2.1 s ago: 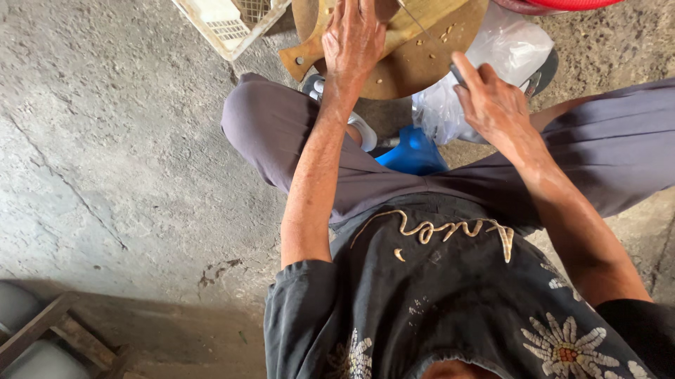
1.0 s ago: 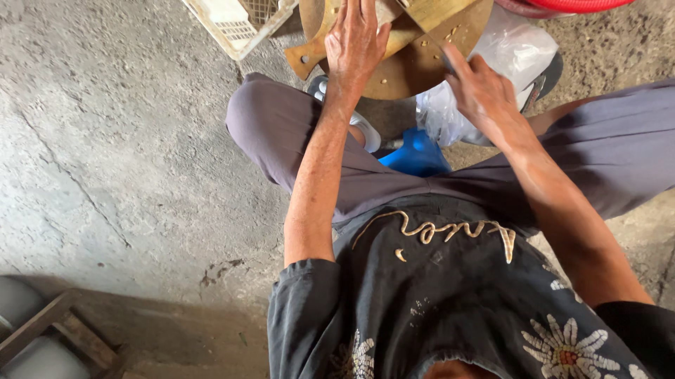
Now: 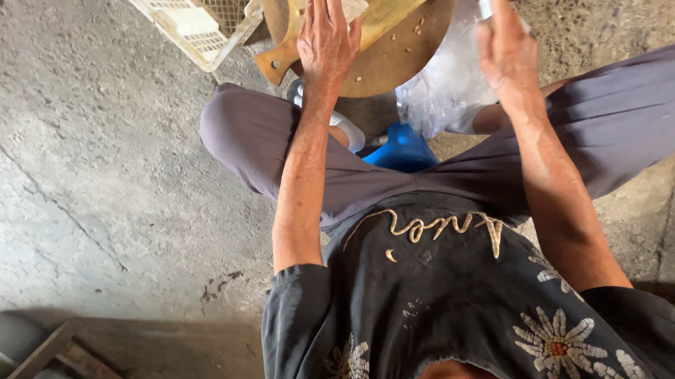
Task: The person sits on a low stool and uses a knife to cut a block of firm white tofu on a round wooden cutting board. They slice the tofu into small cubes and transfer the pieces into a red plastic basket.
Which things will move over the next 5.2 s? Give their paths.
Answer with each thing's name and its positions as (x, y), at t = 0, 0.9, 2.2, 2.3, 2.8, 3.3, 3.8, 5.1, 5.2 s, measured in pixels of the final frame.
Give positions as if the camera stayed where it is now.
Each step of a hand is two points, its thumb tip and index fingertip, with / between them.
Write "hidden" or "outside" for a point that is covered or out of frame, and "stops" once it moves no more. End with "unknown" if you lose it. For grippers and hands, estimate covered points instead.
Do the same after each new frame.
kitchen knife with dark handle: (484, 4) (415, 24) outside outside (452, 38) (494, 54) (537, 29) (402, 18) (398, 3)
left hand: (356, 16)/outside (363, 2)/outside outside outside (420, 27)/(407, 7) (407, 39)/(428, 42) (442, 101)/(448, 91) (355, 6)/outside (358, 5)/outside
right hand: (474, 30)/outside (444, 76)/(444, 40) (467, 21)/outside (473, 34)/outside (477, 104)/(472, 53) (514, 123)/(503, 60) (535, 93)/(542, 43) (430, 70)/(428, 35) (422, 57)/(418, 19)

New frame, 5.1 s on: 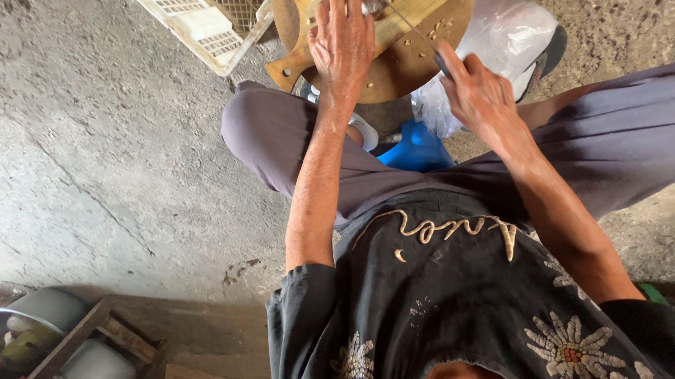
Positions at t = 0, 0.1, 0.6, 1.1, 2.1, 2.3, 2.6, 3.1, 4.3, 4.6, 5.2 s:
kitchen knife with dark handle: (413, 28) (409, 14) (421, 34) (405, 15) (401, 18) (422, 31) (416, 38) (405, 23) (397, 19) (419, 34) (397, 21)
left hand: (366, 15)/outside (368, 14)/outside (362, 14)/outside (367, 11)/outside (366, 11)/(350, 0) (368, 11)/(349, 2) (367, 13)/(348, 0) (364, 8)/outside (358, 7)/outside stops
right hand: (442, 81)/(440, 47) (433, 68)/(430, 31) (453, 88)/(453, 52) (428, 61)/(423, 27) (430, 66)/(423, 32) (454, 81)/(454, 42) (451, 89)/(450, 53) (435, 67)/(432, 31) (426, 70)/(422, 34) (456, 88)/(456, 52) (425, 68)/(420, 34)

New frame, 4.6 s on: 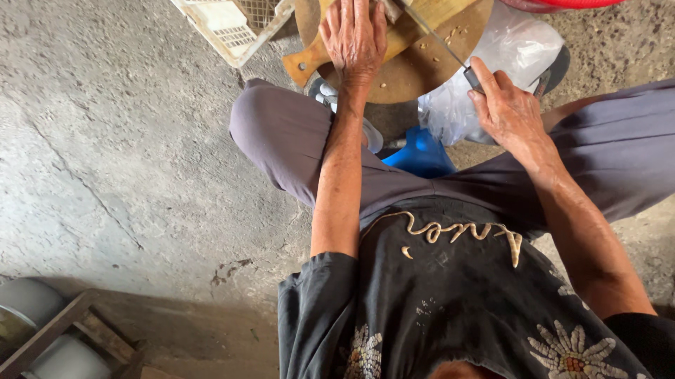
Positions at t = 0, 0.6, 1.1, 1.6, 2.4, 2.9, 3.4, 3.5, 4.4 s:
kitchen knife with dark handle: (437, 37) (417, 23) (441, 41) (413, 30) (425, 45) (410, 36) (456, 54) (442, 52) (455, 4)
left hand: (380, 4)/outside (376, 4)/outside (376, 8)/outside (375, 6)/outside (372, 10)/outside (369, 11)/(365, 13) (370, 11)/(365, 13) unknown
right hand: (468, 92)/(471, 57) (440, 71)/(439, 36) (470, 98)/(476, 61) (436, 77)/(439, 38) (454, 97)/(458, 60) (434, 83)/(436, 45) (474, 109)/(484, 76) (466, 107)/(470, 74) (477, 64)/(493, 25)

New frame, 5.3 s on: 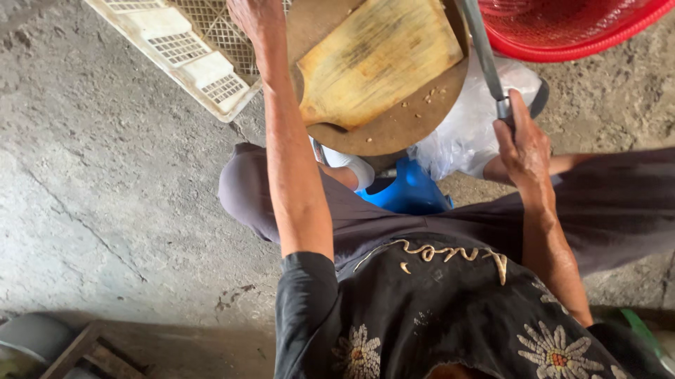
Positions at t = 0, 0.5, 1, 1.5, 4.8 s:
kitchen knife with dark handle: (486, 58) (530, 39) (512, 31) (433, 49) (425, 95)
right hand: (497, 124)/(515, 91) (526, 111)/(538, 85) (509, 105)/(530, 74) (456, 114)/(469, 83) (441, 137)/(445, 108)

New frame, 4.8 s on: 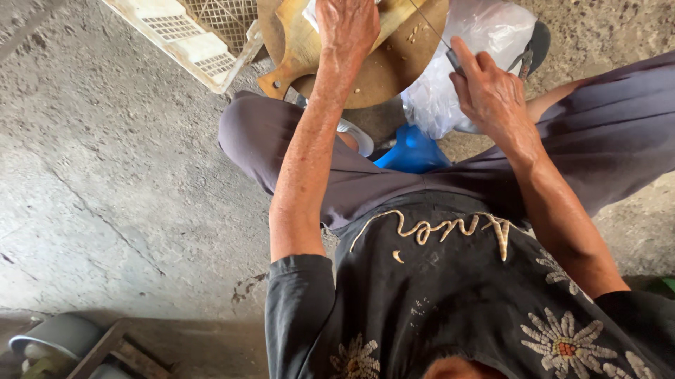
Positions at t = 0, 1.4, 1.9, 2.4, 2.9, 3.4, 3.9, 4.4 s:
kitchen knife with dark handle: (430, 25) (427, 26) (486, 6) (428, 26) (420, 15) (419, 17) (434, 14) (415, 10)
right hand: (451, 75)/(453, 38) (454, 78)/(457, 42) (478, 44)/(488, 11) (455, 80)/(459, 44) (443, 66)/(444, 27) (446, 69)/(444, 32) (455, 68)/(458, 32) (440, 61)/(438, 23)

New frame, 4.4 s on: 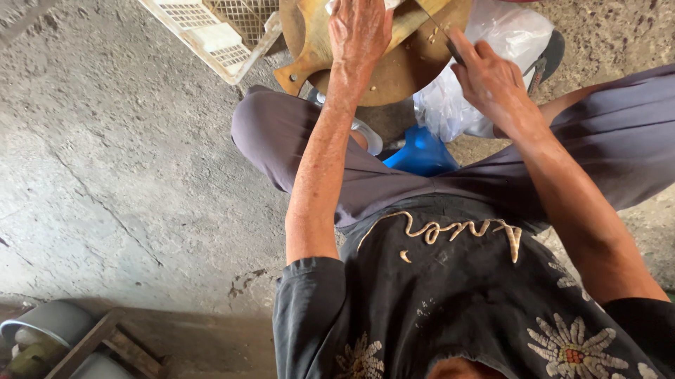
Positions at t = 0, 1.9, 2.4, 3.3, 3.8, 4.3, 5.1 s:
kitchen knife with dark handle: (432, 18) (458, 29) (440, 29) (430, 17) (438, 32) stops
white tofu block: (360, 3) hidden hidden (361, 9) (367, 6) (372, 8) (372, 11)
right hand: (455, 69)/(455, 32) (473, 72)/(479, 40) (453, 69)/(452, 31) (446, 61)/(446, 23) (461, 83)/(462, 46) (465, 81)/(470, 45) (482, 51)/(489, 15)

